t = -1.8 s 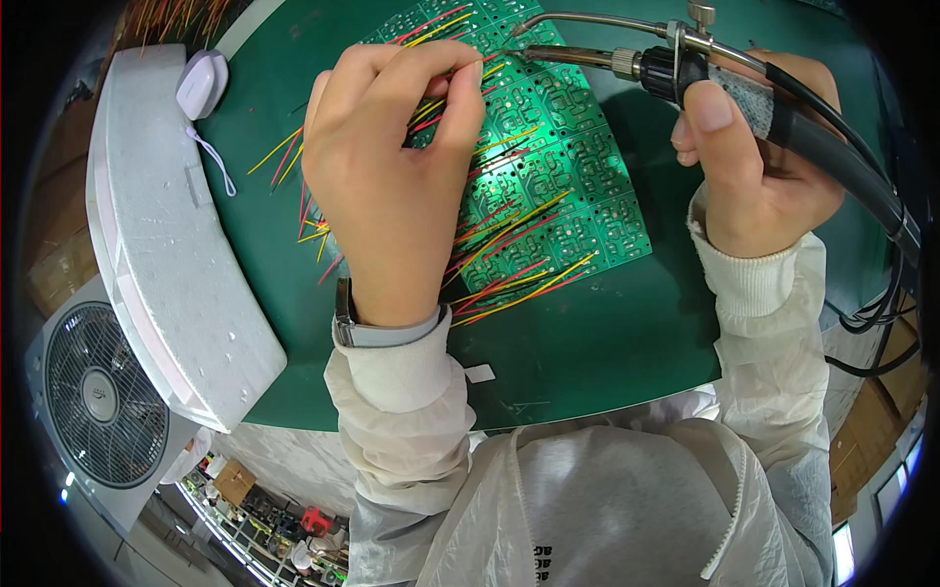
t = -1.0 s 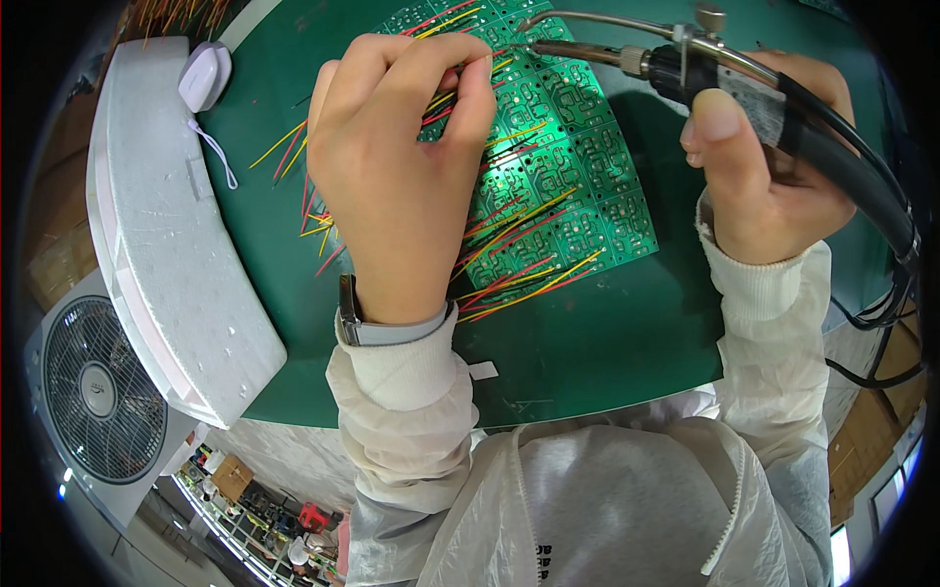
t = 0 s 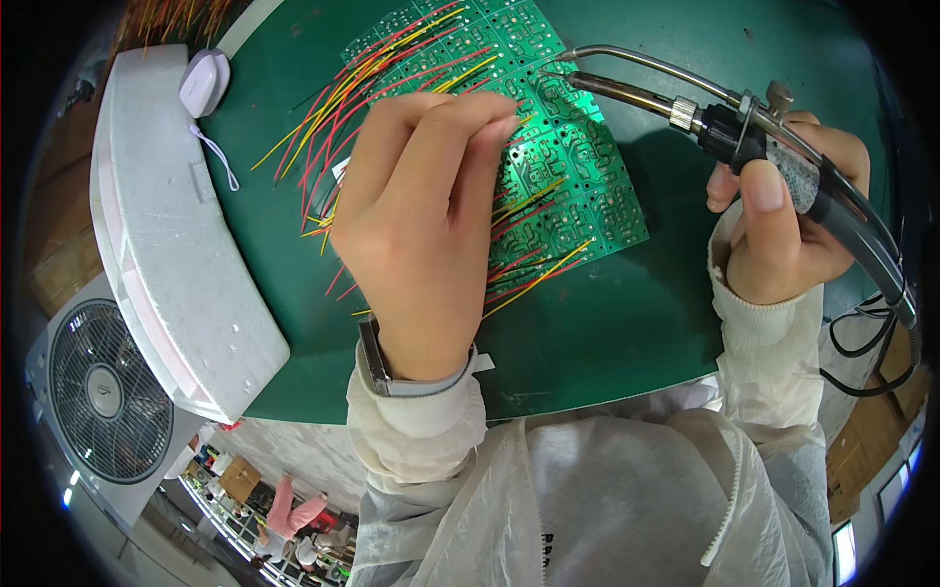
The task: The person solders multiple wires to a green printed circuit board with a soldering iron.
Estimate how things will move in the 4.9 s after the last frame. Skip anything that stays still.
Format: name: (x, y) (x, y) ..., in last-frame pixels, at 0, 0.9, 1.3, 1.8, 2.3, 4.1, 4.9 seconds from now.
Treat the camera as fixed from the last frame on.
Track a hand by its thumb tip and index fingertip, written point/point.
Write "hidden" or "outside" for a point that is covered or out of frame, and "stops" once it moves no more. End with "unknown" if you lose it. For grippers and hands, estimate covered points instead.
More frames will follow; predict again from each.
soldering iron with solder feed tube: (746, 144) (714, 149) (714, 148) (749, 137) (761, 110) (787, 110) (733, 228)
red wire: hidden (442, 137) (443, 137) (447, 137) (427, 165) hidden hidden
left hand: (481, 114)/(476, 107) (490, 124)/(481, 112) (491, 122)/(485, 115) (492, 122)/(491, 112) (146, 283)/(132, 243) unknown
right hand: (753, 155)/(780, 115) (717, 167)/(746, 128) (714, 168)/(744, 124) (770, 169)/(766, 121) (780, 131)/(773, 98) (761, 97)/(790, 101) (730, 240)/(767, 206)

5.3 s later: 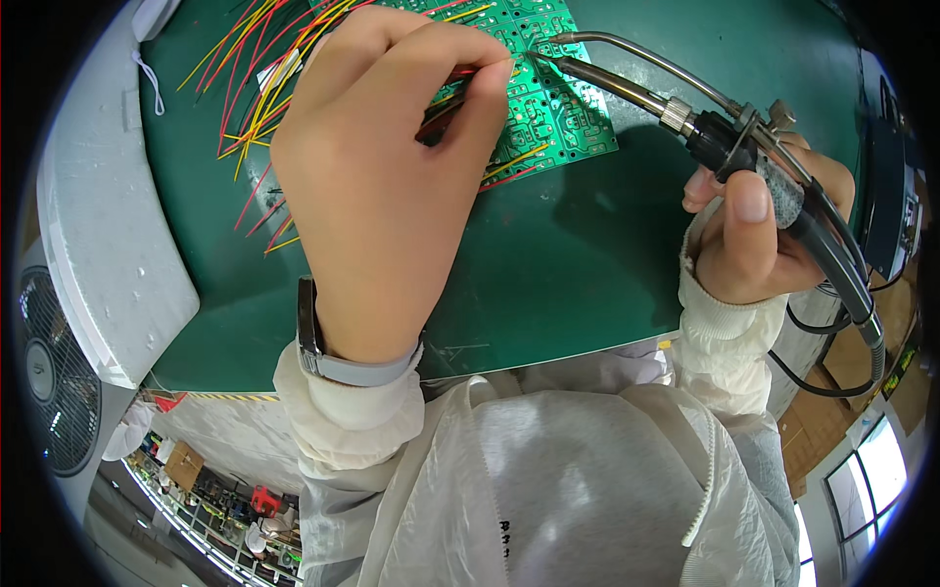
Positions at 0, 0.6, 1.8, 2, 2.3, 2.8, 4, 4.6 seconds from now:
soldering iron with solder feed tube: (740, 158) (734, 153) (782, 155) (788, 161) (774, 148) (774, 137) (742, 119) (768, 195)
red wire: (448, 81) (449, 73) (367, 116) (367, 116) (367, 116) (367, 116) (367, 116) hidden
right hand: (742, 170)/(775, 132) (734, 168)/(772, 129) (800, 168)/(806, 151) (806, 179)/(814, 162) (776, 159)/(797, 147) (780, 146)/(798, 140) (733, 128)/(759, 115) (771, 214)/(791, 183)

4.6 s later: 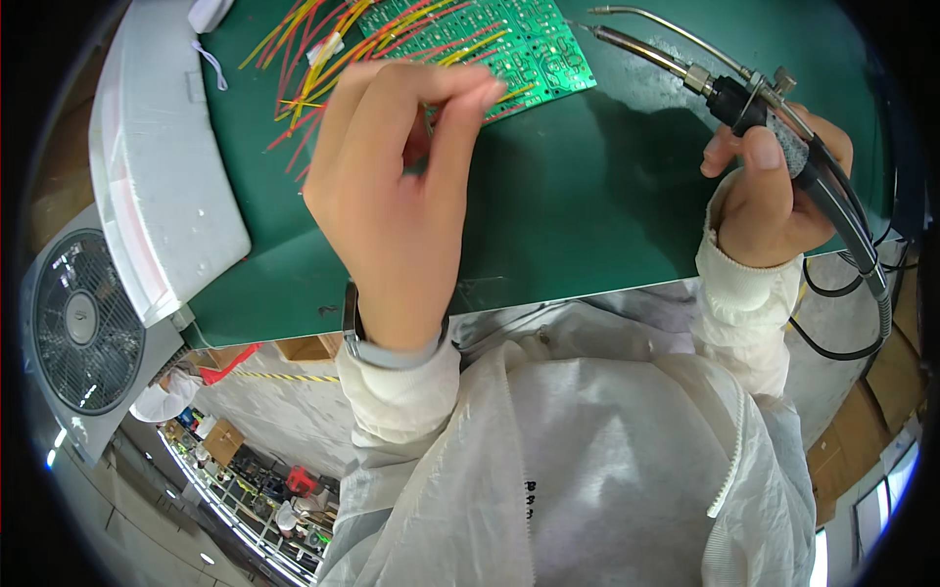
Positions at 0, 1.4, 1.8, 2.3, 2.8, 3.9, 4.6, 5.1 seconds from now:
soldering iron with solder feed tube: (749, 113) (734, 136) (740, 131) (740, 130) (744, 119) (794, 71) (777, 64) (767, 56)
red wire: (352, 107) (358, 73) (358, 69) (359, 64) (359, 56) (376, 78) (421, 105) (421, 105)
left hand: (473, 94)/(461, 85) (515, 80)/(512, 68) (513, 77)/(512, 61) (516, 73)/(517, 52) (526, 60)/(526, 42) (529, 65)/(526, 51) (249, 163)/(226, 133) (153, 189)/(155, 179)
right hand: (751, 125)/(775, 104) (738, 144)/(769, 110) (742, 140)/(771, 104) (737, 141)/(777, 103) (745, 138)/(776, 93) (802, 100)/(813, 63) (769, 74)/(802, 69) (763, 66)/(789, 59)

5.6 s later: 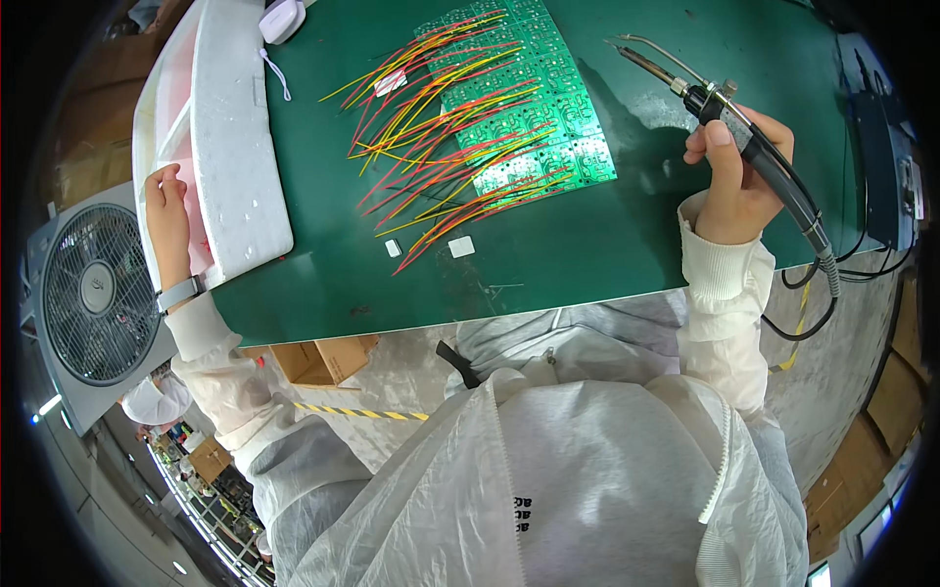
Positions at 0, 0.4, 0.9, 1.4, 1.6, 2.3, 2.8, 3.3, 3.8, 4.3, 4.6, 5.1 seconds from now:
soldering iron with solder feed tube: (714, 112) (706, 101) (657, 19) (655, 44) (657, 40) (649, 39) (640, 22) (622, 14) (653, 7) (656, 2) (661, 6) (673, 13)
red wire: hidden hidden (478, 39) (470, 41) (473, 41) (476, 40) (477, 39) (479, 38) (484, 31) (437, 39) stops
left hand: (170, 169)/(176, 165) (255, 98)/(258, 82) (504, 25)/(496, 19) stops
right hand: (707, 121)/(732, 110) (704, 112)/(731, 101) (655, 20)/(676, 14) (635, 51)/(677, 37) (635, 47)/(679, 36) (640, 36)/(676, 34) (629, 21)/(667, 22) (611, 16)/(647, 12) (652, 3)/outside (647, 10)/outside (652, 15)/(679, 0) (667, 21)/(698, 7)

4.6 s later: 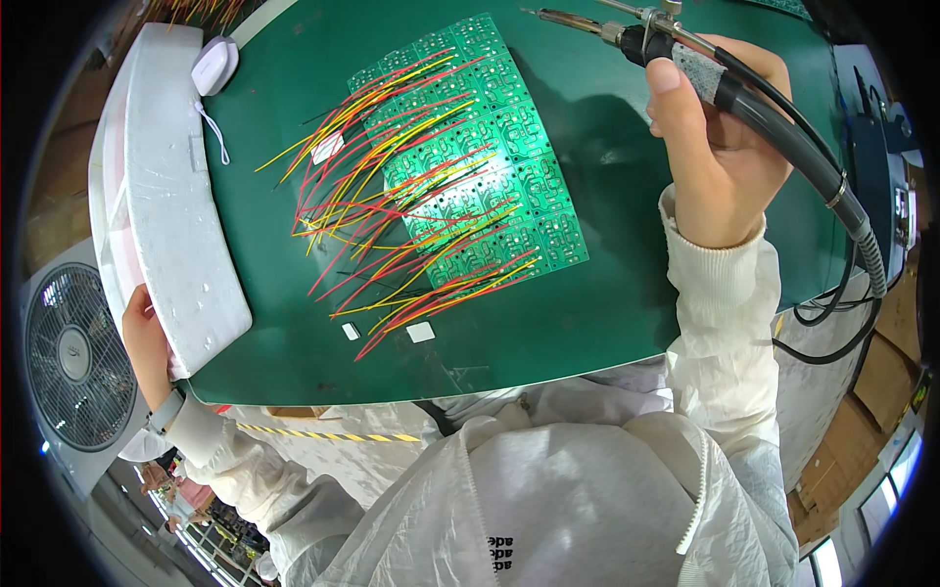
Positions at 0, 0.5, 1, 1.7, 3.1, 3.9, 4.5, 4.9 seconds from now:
soldering iron with solder feed tube: (667, 53) (681, 63) (692, 147) (697, 158) (681, 156) (676, 148) (689, 145) (731, 93)
green printed circuit board panel: (473, 144) (473, 144) (473, 144) (486, 158) stops
red wire: hidden hidden (458, 102) (477, 117) (455, 121) (461, 119) (474, 114) (454, 122)
left hand: (160, 302)/(160, 286) (96, 306)/(97, 281) (471, 99)/(468, 93) (490, 109)/(496, 98) (492, 108)/(488, 100) (516, 110)/(508, 98) (516, 110)/(513, 102) (403, 99)/(392, 67)
right hand: (655, 66)/(689, 44) (674, 77)/(711, 55) (682, 155)/(725, 139) (696, 173)/(732, 152) (677, 174)/(716, 146) (670, 168)/(708, 131) (691, 154)/(721, 118) (733, 109)/(746, 83)

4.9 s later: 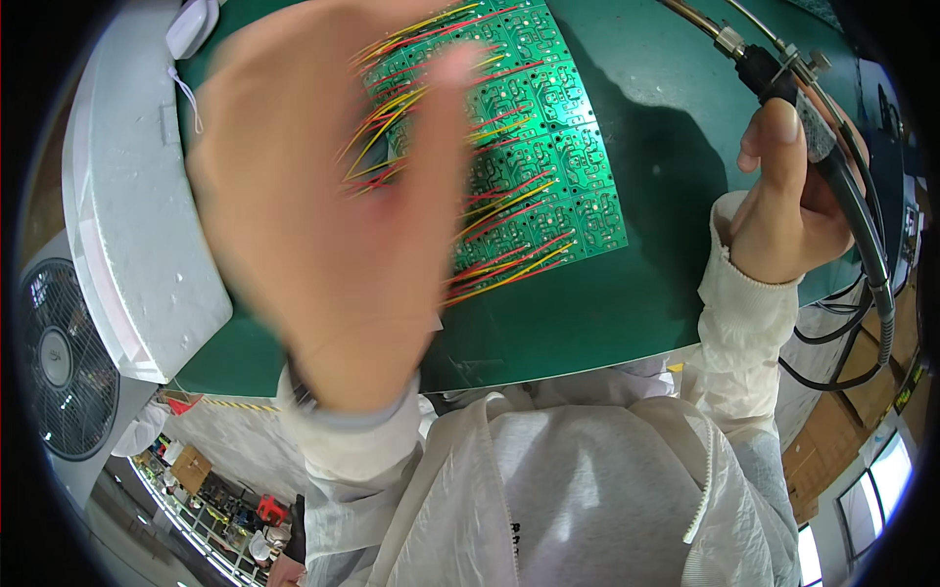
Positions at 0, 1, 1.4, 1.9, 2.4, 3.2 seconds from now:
soldering iron with solder feed tube: (778, 88) (763, 122) (753, 116) (749, 113) (755, 118) (754, 155)
red wire: (453, 87) (398, 110) (398, 110) (398, 110) (398, 110) hidden
left hand: (395, 56)/(382, 17) (110, 281)/(111, 273) (111, 283)/(111, 276) (111, 281)/(114, 279) (84, 333)/(98, 332) (519, 133)/(526, 120)
right hand: (781, 107)/(795, 81) (765, 157)/(774, 116) (761, 155)/(767, 116) (760, 150)/(765, 115) (770, 159)/(772, 120) (770, 199)/(766, 154)

